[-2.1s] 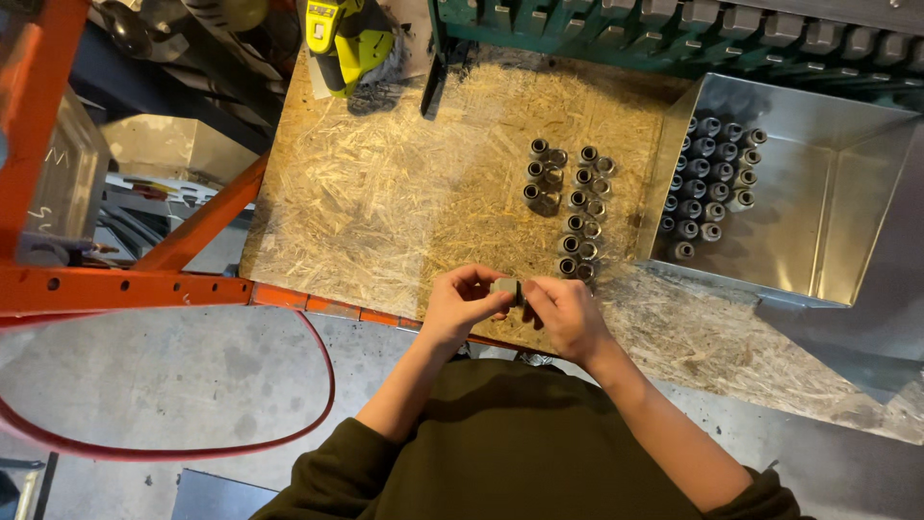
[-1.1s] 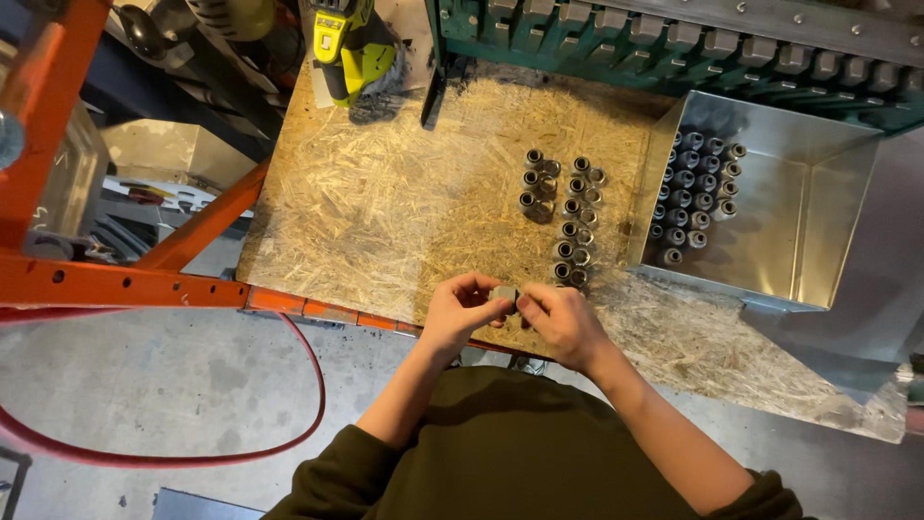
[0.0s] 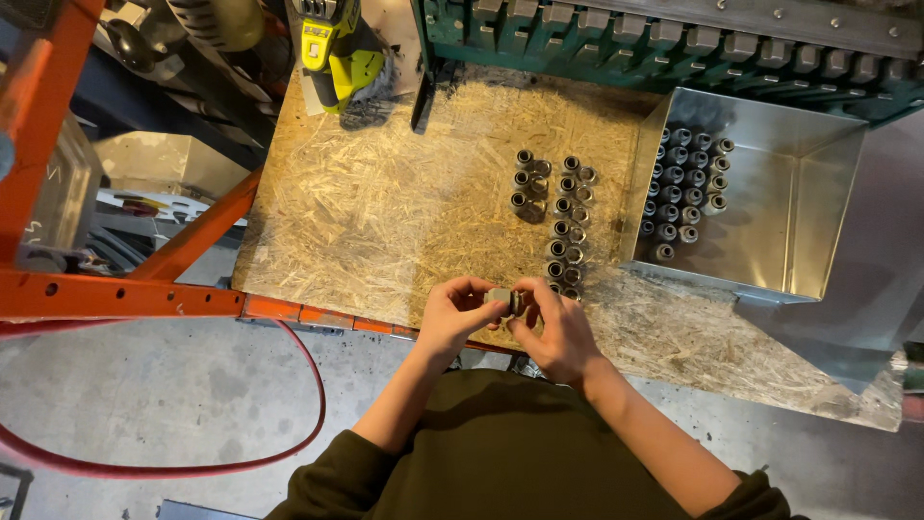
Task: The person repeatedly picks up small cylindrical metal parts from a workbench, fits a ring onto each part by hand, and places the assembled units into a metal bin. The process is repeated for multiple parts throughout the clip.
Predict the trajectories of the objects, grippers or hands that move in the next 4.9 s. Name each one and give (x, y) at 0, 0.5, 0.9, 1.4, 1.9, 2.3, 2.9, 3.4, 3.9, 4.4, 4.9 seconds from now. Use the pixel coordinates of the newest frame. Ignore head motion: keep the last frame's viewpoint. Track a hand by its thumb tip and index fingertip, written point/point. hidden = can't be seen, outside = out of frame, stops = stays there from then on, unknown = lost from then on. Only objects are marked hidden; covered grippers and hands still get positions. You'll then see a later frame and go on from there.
cylindrical metal fitting: (500, 300) (503, 304) (503, 303) (505, 305) (505, 304) (506, 305) (507, 305) (507, 303) (522, 289) (700, 239) (716, 229)
left hand: (506, 305)/(500, 293) (510, 309)/(503, 294) (511, 308)/(505, 296) (513, 312)/(507, 299) (512, 311)/(507, 297) (512, 314)/(506, 299) (515, 315)/(507, 296) (513, 315)/(506, 297) (520, 305)/(509, 285) (515, 275)/(515, 274) (503, 261)/(503, 263)
right hand: (507, 321)/(512, 296) (518, 306)/(516, 310) (523, 303)/(515, 312) (519, 309)/(517, 309) (517, 310)/(516, 312) (519, 305)/(514, 315) (520, 299)/(517, 317) (517, 292)/(521, 336) (522, 323)/(519, 274) (670, 259)/(688, 241) (686, 243)/(713, 236)

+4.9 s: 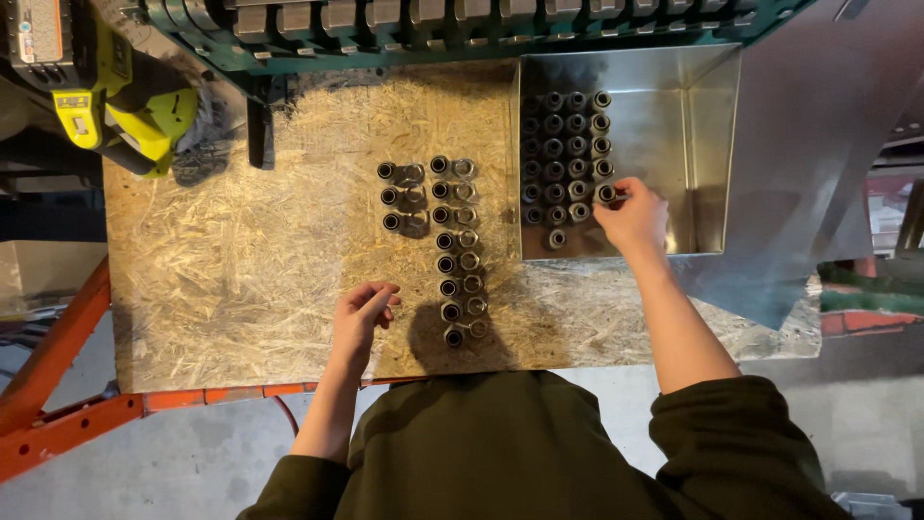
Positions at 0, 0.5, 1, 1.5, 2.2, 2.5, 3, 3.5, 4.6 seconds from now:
cylindrical metal fitting: (393, 221) (393, 221) (381, 234) (361, 326) (367, 321) (375, 336) (374, 340) (378, 343) (382, 349)
thin metal ring: (416, 224) (416, 224) (416, 224) (396, 257) (352, 335) (352, 351) (353, 358) (376, 349) (381, 355)
left hand: (389, 289)/(394, 287) (396, 277)/(389, 268) (403, 232)/(385, 229) (349, 332)/(361, 320) (350, 322)/(356, 312) (374, 323)/(382, 318) (380, 316)/(387, 325) (385, 345)/(382, 323) (387, 354)/(384, 330)
right hand: (588, 207)/(615, 192) (607, 221)/(632, 190) (452, 272)/(443, 259) (418, 227)/(423, 228) (371, 341)/(370, 343) (377, 353)/(368, 323) (381, 358)/(362, 339) (390, 354)/(393, 328) (389, 358)/(404, 356)

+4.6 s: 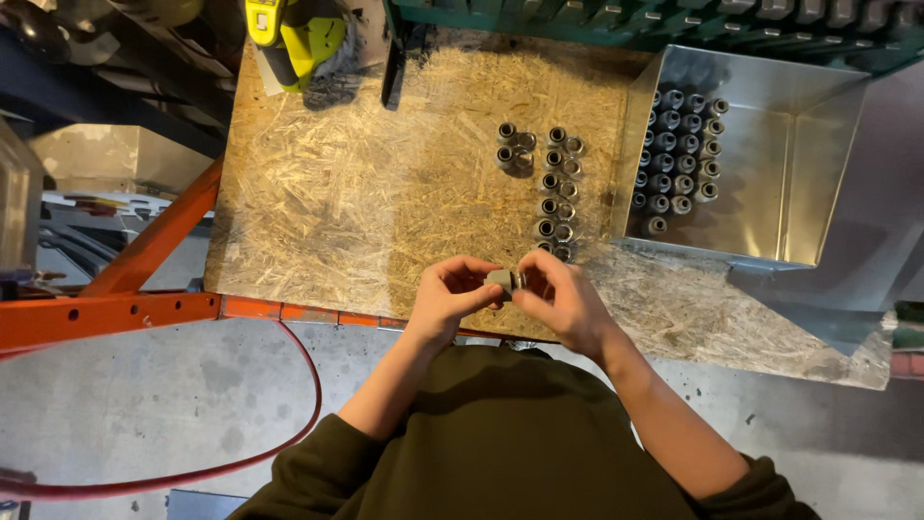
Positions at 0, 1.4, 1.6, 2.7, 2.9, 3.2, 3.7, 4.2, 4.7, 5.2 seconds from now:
cylindrical metal fitting: (501, 283) (506, 290) (505, 289) (511, 287) (512, 286) (514, 286) (518, 284) (520, 283) (521, 277) (710, 234)
left hand: (504, 289)/(498, 270) (509, 294)/(504, 276) (510, 293)/(504, 276) (517, 293)/(510, 275) (517, 292)/(510, 272) (518, 291)/(513, 272) (523, 291)/(516, 271) (522, 290)/(516, 270) (526, 282)/(511, 270) (497, 257)/(498, 255)
right hand: (512, 290)/(519, 295) (511, 299)/(514, 293) (521, 282)/(524, 309) (519, 290)/(522, 295) (522, 281)/(524, 292) (524, 276)/(525, 297) (529, 266)/(537, 310) (529, 272)/(530, 302) (522, 288)/(519, 263) (687, 239)/(711, 225)

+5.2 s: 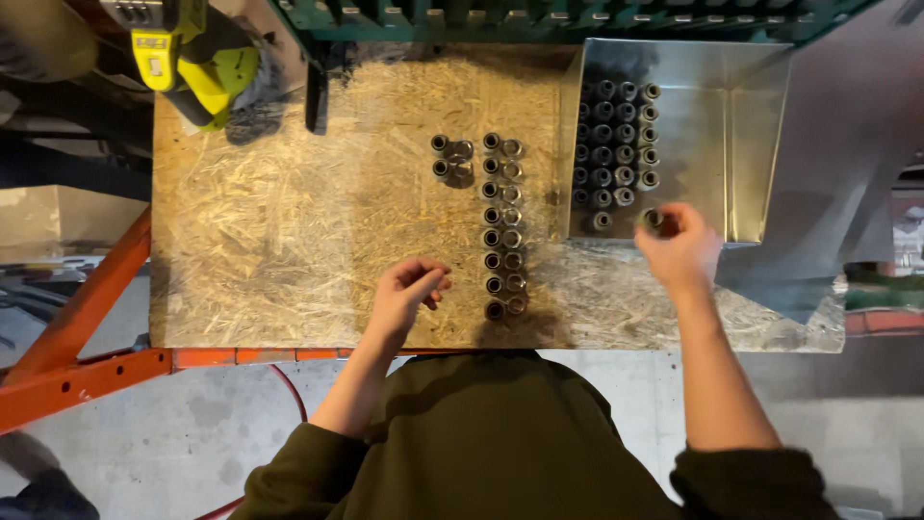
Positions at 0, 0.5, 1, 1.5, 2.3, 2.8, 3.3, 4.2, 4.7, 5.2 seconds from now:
cylindrical metal fitting: (655, 221) (645, 205) stops
cylindrical metal fitting: (440, 169) (440, 169) (440, 169) (426, 204) (380, 280) (415, 272) (445, 307) (454, 316) stops
thin metal ring: (462, 173) (462, 173) (462, 173) (462, 173) (438, 224) (418, 269) (457, 311) (468, 318) stops
left hand: (444, 272)/(447, 269) (433, 266)/(438, 264) (448, 209)/(441, 175) (439, 210)/(422, 187) (386, 280)/(380, 269) (409, 268)/(409, 262) (438, 287)/(439, 295) (461, 322)/(450, 295) stops
right hand: (635, 228)/(656, 211) (627, 218)/(650, 203) (637, 226)/(661, 199) (492, 218)/(482, 205) (453, 214)/(450, 205) (433, 278)/(418, 253) (460, 312)/(451, 297) (474, 313)/(475, 327) (470, 323)/(473, 302) (469, 324)/(473, 306)

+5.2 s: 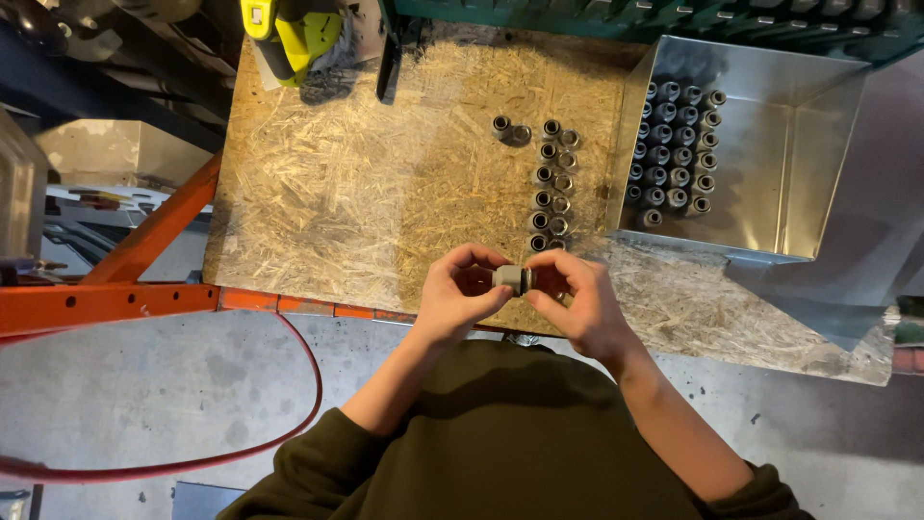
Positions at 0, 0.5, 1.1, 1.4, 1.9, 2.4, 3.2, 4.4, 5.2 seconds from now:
cylindrical metal fitting: (508, 280) (509, 283) (506, 283) (506, 284) (509, 286) (509, 286) (514, 293) (512, 303) (518, 289)
thin metal ring: (527, 280) (525, 283) (521, 284) (521, 285) (527, 285) (528, 285) (528, 295) (527, 302) hidden
left hand: (512, 291)/(503, 265) (514, 297)/(505, 271) (512, 298)/(503, 270) (512, 300)/(503, 272) (513, 299)/(504, 271) (515, 301)/(506, 271) (517, 305)/(510, 276) (518, 319)/(511, 293) (524, 300)/(508, 275)
right hand: (521, 290)/(526, 273) (532, 273)/(527, 304) (525, 277)/(525, 297) (523, 282)/(525, 289) (519, 296)/(526, 280) (518, 295)/(522, 287) (528, 277)/(529, 314) (526, 277)/(524, 323) (523, 316)/(520, 277)

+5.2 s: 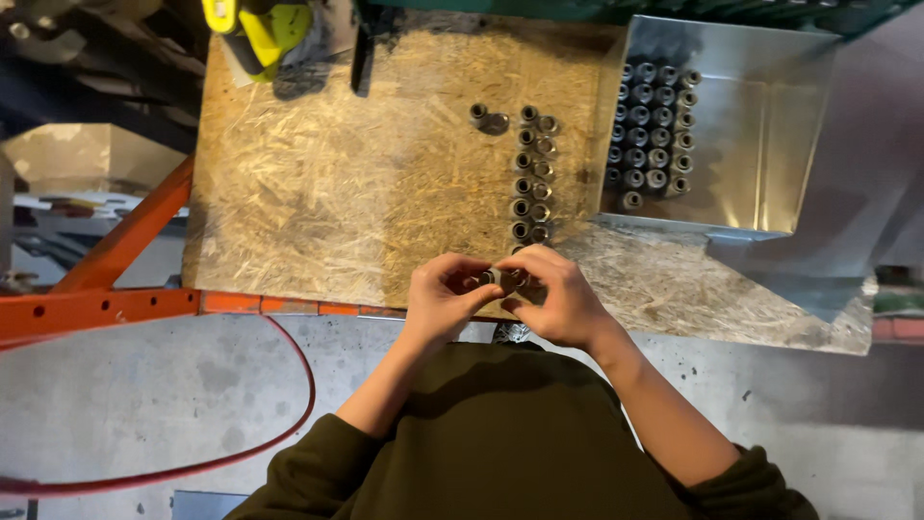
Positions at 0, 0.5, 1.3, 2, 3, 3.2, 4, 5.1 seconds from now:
cylindrical metal fitting: (498, 279) (638, 234) (673, 209) stops
cylindrical metal fitting: (478, 113) (478, 113) (478, 113) (479, 114) (405, 260) (395, 246) (460, 253) (473, 268)
thin metal ring: (498, 123) (498, 123) (498, 123) (498, 123) (475, 152) (470, 158) (469, 248) (490, 267)
left hand: (504, 290)/(487, 265) (547, 275)/(540, 257) (490, 238)/(488, 229) (493, 141)/(491, 121) (420, 270)/(409, 250) (410, 252)/(399, 234) (461, 229)/(471, 253) (479, 268)/(477, 252)
right hand: (504, 305)/(498, 267) (604, 247)/(619, 224) (652, 211)/(681, 206) (577, 232)/(587, 201) (489, 128)/(491, 132) (460, 166)/(455, 151) (473, 259)/(468, 234) (488, 286)/(490, 256)

